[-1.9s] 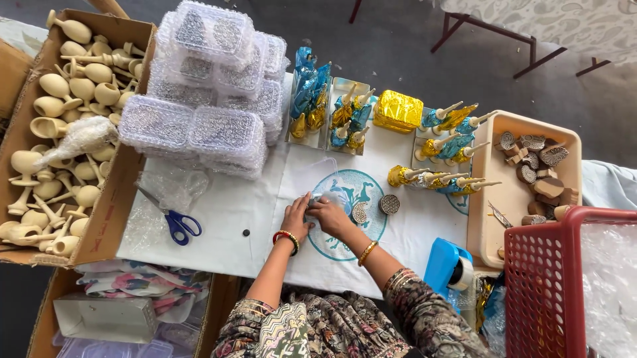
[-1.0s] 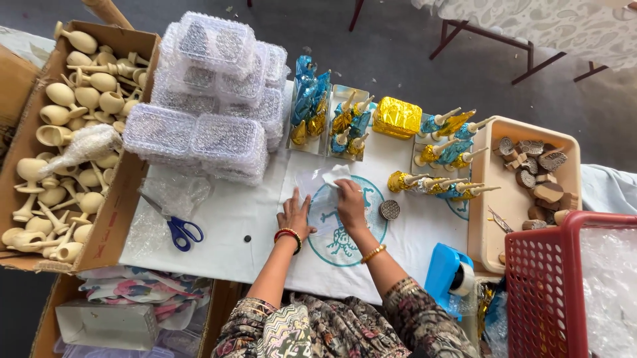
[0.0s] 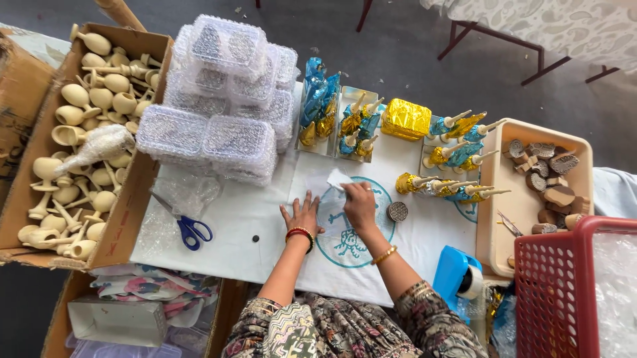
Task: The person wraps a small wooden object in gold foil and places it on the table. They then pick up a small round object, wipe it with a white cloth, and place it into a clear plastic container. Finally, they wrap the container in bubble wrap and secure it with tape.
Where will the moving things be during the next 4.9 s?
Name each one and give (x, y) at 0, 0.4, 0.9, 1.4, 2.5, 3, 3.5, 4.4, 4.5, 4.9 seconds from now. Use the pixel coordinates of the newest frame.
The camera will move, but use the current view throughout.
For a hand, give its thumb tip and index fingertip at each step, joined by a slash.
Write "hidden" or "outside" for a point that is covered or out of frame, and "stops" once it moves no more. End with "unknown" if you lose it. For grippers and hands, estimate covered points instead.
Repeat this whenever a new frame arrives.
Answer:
clear plastic hinged container: (324, 193) (326, 194) (326, 195) (331, 199) (369, 224) (368, 237) (346, 226) (355, 241) (338, 229) (343, 223)
white wiping cloth: (338, 180) (326, 213) (330, 208) (349, 199) (374, 201) (372, 204) (361, 225) (383, 217) (369, 229) (377, 235)
left hand: (323, 232)/(317, 195) (322, 230)/(318, 194) (322, 229)/(318, 193) (323, 230)/(318, 192) (365, 248)/(368, 238) (371, 269)/(375, 233) (358, 245)/(356, 229) (371, 271)/(369, 246) (359, 255)/(359, 229) (361, 250)/(359, 222)
right hand: (345, 194)/(337, 188) (333, 225)/(324, 220) (337, 220)/(334, 214) (343, 218)/(341, 216) (387, 187)/(373, 191) (376, 195)/(357, 202) (371, 216)/(353, 213) (390, 206)/(372, 209) (385, 214)/(374, 216) (395, 220)/(382, 210)

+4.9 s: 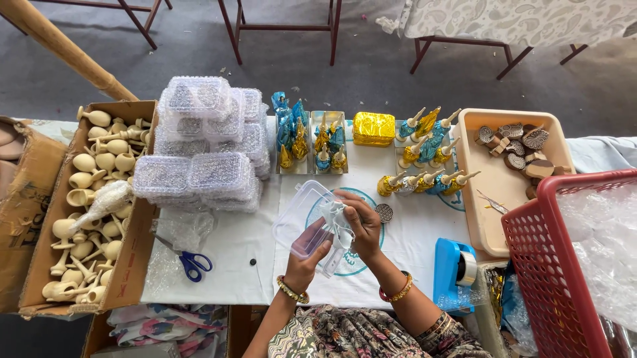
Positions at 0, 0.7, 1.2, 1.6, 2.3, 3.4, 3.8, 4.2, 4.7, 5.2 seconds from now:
clear plastic hinged container: (307, 221) (297, 215) (319, 224) (313, 243) (289, 207) (321, 215) stops
white wiping cloth: (336, 225) (316, 228) (305, 223) (304, 199) (399, 210) (413, 229) stops
round carved wooden block: (383, 213) (383, 213) (383, 213) (383, 213) (383, 213) (385, 204) (313, 226) (309, 223) stops
teardrop carved wooden block: (356, 224) (356, 224) (356, 224) (356, 224) (356, 224) (356, 224) (356, 224) (355, 223) (354, 221) (329, 226)
left hand: (329, 243)/(326, 219) (300, 225)/(294, 199) (332, 244)/(325, 219) (337, 254)/(329, 224) (316, 227)/(298, 200) (320, 245)/(321, 246) (315, 257)/(318, 244) (312, 265)/(316, 245) stops
right hand: (349, 207)/(338, 202) (320, 234)/(308, 219) (308, 247)/(287, 239) (313, 225)/(296, 209) (411, 213)/(406, 199) (378, 213)/(387, 195) (320, 236)/(307, 219) (335, 232)/(326, 221) (350, 232)/(354, 208) (330, 238)/(329, 213)

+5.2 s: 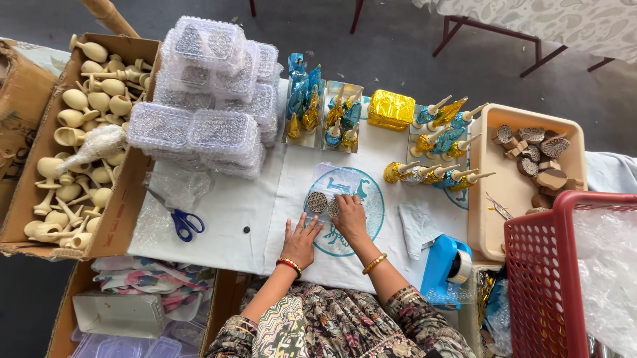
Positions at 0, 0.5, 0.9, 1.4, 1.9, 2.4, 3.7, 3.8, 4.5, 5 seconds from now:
clear plastic hinged container: (327, 192) (331, 192) (326, 206) (330, 206) (349, 199) stops
round carved wooden block: (317, 202) (317, 202) (317, 202) (320, 202) (340, 198) stops
teardrop carved wooden block: (334, 208) (339, 207) (339, 207) (340, 209) (360, 197) stops
bubble wrap sheet: hidden hidden hidden hidden hidden hidden (593, 296) (550, 283) (427, 249) (409, 280)
left hand: (308, 245)/(320, 225) (308, 245)/(321, 225) (293, 233)/(295, 216) (315, 225)/(307, 199) (326, 240)/(328, 205) (324, 238)/(327, 204) (458, 282)/(471, 248) (472, 287)/(484, 246) (392, 229)/(400, 223) (362, 228)/(356, 224)
right hand: (333, 221)/(336, 196) (340, 192)/(354, 164) (328, 240)/(328, 215) (337, 225)/(349, 199) (338, 238)/(348, 203) (354, 235)/(364, 205) (606, 325)/(620, 327) (567, 313)/(580, 313) (477, 252)/(476, 230) (410, 272)/(388, 242)

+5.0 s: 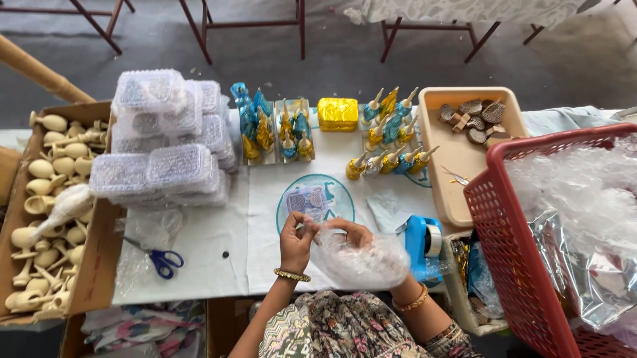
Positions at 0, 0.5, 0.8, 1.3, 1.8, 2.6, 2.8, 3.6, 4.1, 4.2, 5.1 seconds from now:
clear plastic hinged container: (307, 202) (307, 202) (307, 202) (307, 202) (307, 202) (307, 202) (306, 198) (359, 204) (371, 202) (377, 205) (377, 205)
round carved wooden block: (297, 203) (297, 203) (297, 203) (297, 203) (297, 203) (297, 203) (296, 197) (350, 198) (364, 197) stops
teardrop carved wooden block: (317, 199) (317, 199) (317, 199) (317, 199) (317, 199) (317, 199) (316, 194) (354, 205) (374, 212) (379, 213) (379, 213)
bubble wrap sheet: (360, 259) (326, 216) (323, 235) (311, 245) (306, 242) (313, 236) (314, 239) (307, 243) (311, 239) (311, 239) (309, 246)
left hand: (314, 223)/(309, 221) (270, 232)/(265, 230) (263, 247)/(271, 254) (284, 246)/(287, 220) (266, 236)/(265, 237) (307, 279)/(309, 238) (307, 281)/(307, 237) (305, 279)/(300, 236) (309, 277)/(302, 235) (310, 275)/(299, 236) (267, 237)/(272, 244)
right hand: (349, 247)/(329, 226) (381, 204)/(381, 203) (367, 219)/(364, 217) (306, 247)/(309, 231) (336, 218)/(339, 218) (337, 178)/(336, 178) (324, 186)/(322, 183) (363, 205)/(373, 192) (362, 211)/(363, 198) (330, 265)/(320, 235) (343, 221)/(342, 224)

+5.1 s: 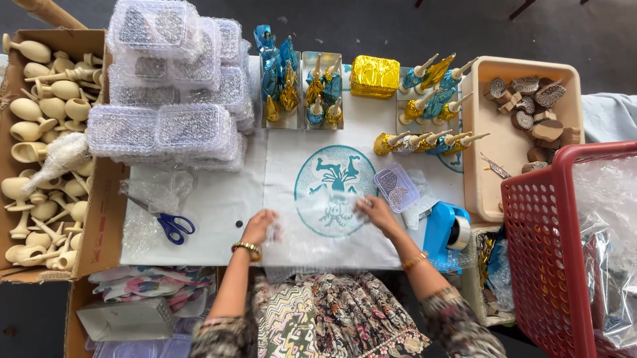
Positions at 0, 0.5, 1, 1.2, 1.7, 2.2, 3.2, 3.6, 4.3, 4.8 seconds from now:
bubble wrap sheet: (318, 227) (325, 212) (326, 207) (322, 205) (320, 203) (317, 202) (318, 197) (317, 197) (317, 194) (321, 187)
left hand: (276, 214)/(279, 220) (293, 209)/(292, 189) (316, 224)/(313, 193) (316, 206)/(320, 188) (316, 210)/(323, 185) (315, 210)/(323, 186) (315, 166)/(315, 165) (318, 165)/(315, 166) (318, 163)/(321, 160) (309, 149)/(305, 143)
right hand: (357, 204)/(355, 207) (324, 215)/(321, 193) (342, 178)/(341, 172) (326, 177)/(323, 171) (318, 173)/(317, 167) (312, 159)/(314, 158) (320, 167)/(324, 165) (323, 167)/(324, 168) (325, 170)/(327, 170) (338, 162)/(341, 145)

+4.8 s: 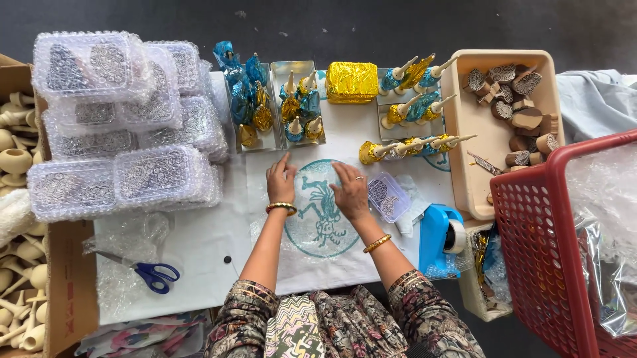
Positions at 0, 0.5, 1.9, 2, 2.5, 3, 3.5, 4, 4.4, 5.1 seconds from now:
clear plastic hinged container: (387, 197) (387, 197) (385, 188) (391, 186) (375, 207) (321, 237) (313, 219) stops
round carved wooden block: (378, 190) hidden hidden hidden hidden hidden hidden (305, 227) stops
left hand: (296, 167)/(292, 160) (286, 184)/(282, 164) (329, 248)/(323, 202) (328, 248)/(322, 202) (327, 249)/(320, 201) (316, 248)/(310, 217) (309, 224)/(289, 221) (307, 219)/(286, 213) (306, 224)/(289, 208) (303, 241)/(303, 237)
right hand: (330, 183)/(332, 166) (349, 185)/(350, 179) (380, 216)/(387, 176) (386, 214)/(395, 176) (374, 236)/(380, 197) (339, 251)/(319, 226) (323, 220)/(329, 205) (324, 222)/(331, 198) (325, 224)/(331, 199) (333, 242)/(332, 239)

